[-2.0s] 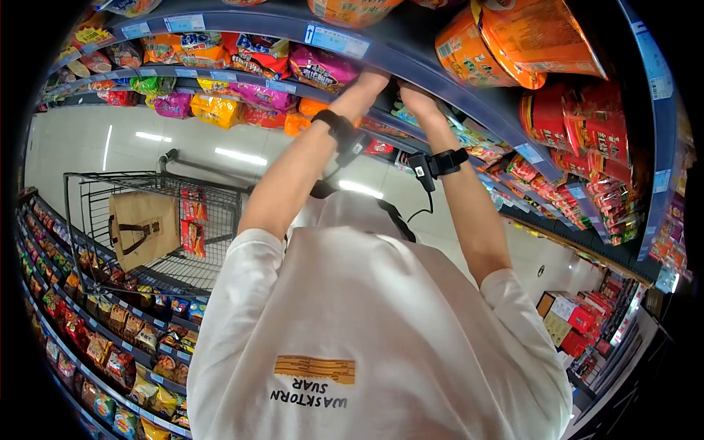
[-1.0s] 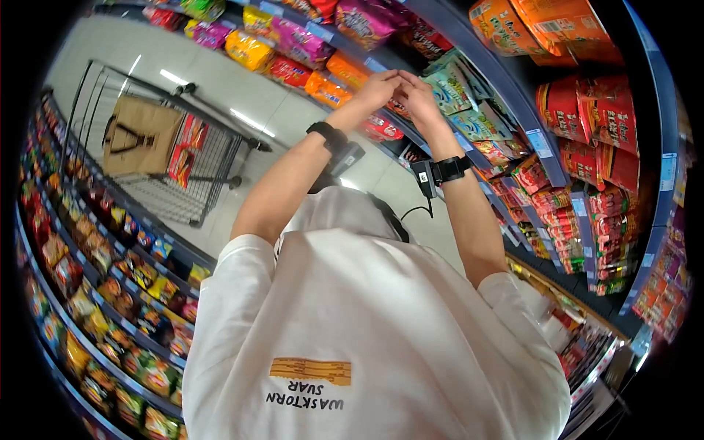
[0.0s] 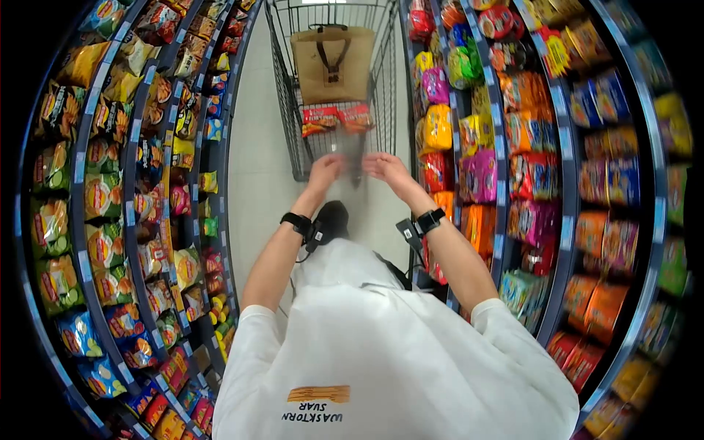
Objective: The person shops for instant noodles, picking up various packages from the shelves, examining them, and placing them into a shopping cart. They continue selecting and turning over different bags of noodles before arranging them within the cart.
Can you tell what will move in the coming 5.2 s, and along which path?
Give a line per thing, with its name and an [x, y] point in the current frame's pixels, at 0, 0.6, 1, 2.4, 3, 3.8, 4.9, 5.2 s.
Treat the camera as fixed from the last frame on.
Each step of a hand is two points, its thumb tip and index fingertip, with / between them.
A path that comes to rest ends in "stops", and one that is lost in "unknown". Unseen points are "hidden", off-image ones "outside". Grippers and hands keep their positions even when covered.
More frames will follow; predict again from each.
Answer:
red instant noodle packet: [354, 118] [354, 118] [355, 118] [378, 84] [494, 252] [519, 265] [522, 258] [524, 258]
left hand: [341, 162]/[344, 159] [342, 122]/[345, 122] [353, 122]/[345, 124] [366, 78]/[363, 68] [489, 249]/[499, 236] [516, 261]/[526, 243] [524, 250]/[523, 247] [524, 253]/[522, 250]
right hand: [377, 161]/[367, 157] [363, 119]/[360, 120] [363, 118]/[365, 115] [399, 87]/[396, 92] [499, 273]/[498, 269] [521, 279]/[536, 279] stops

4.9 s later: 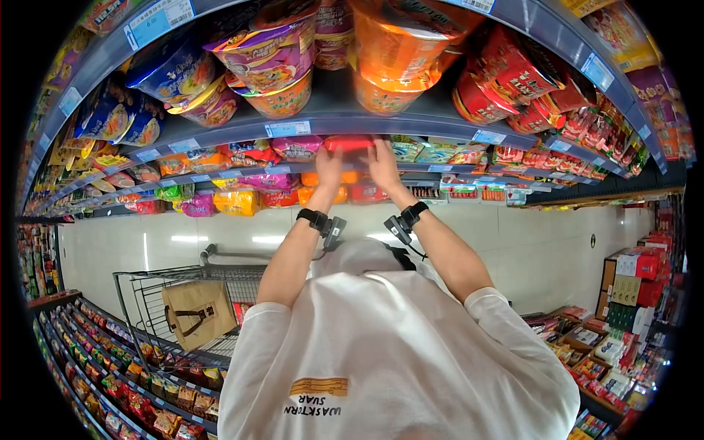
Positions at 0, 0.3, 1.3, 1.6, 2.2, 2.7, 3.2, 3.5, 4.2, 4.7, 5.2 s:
red instant noodle packet: [241, 313] [241, 313] [241, 313] [241, 313] [241, 313] [241, 313] [241, 313] [241, 313] [243, 316] [248, 314] [224, 286]
left hand: [337, 146]/[335, 144] [341, 143]/[338, 146] [355, 137]/[354, 134] [351, 140]/[350, 137] [336, 197]/[340, 197] [267, 348]/[266, 346] [248, 344]/[249, 340] [245, 332]/[248, 328] [241, 322]/[243, 323] [251, 323]/[255, 324] [221, 302]/[215, 305]
right hand: [368, 147]/[369, 134] [367, 152]/[369, 139] [381, 161]/[375, 154] [384, 163]/[378, 156] [363, 193]/[358, 188] [271, 302]/[265, 300] [241, 318]/[243, 317] [242, 310]/[245, 310] [243, 310]/[242, 304] [242, 309]/[242, 302] [234, 283]/[233, 267]

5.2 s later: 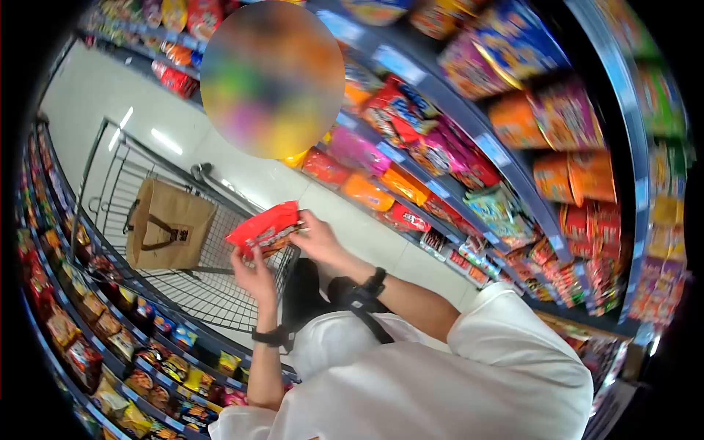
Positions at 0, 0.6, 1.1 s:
red instant noodle packet: [265, 229] [462, 220] [469, 202]
left hand: [258, 248]/[243, 246] [453, 221]/[453, 212] [461, 205]/[458, 187]
right hand: [291, 235]/[297, 216] [477, 240]/[485, 227] [479, 218]/[494, 204]

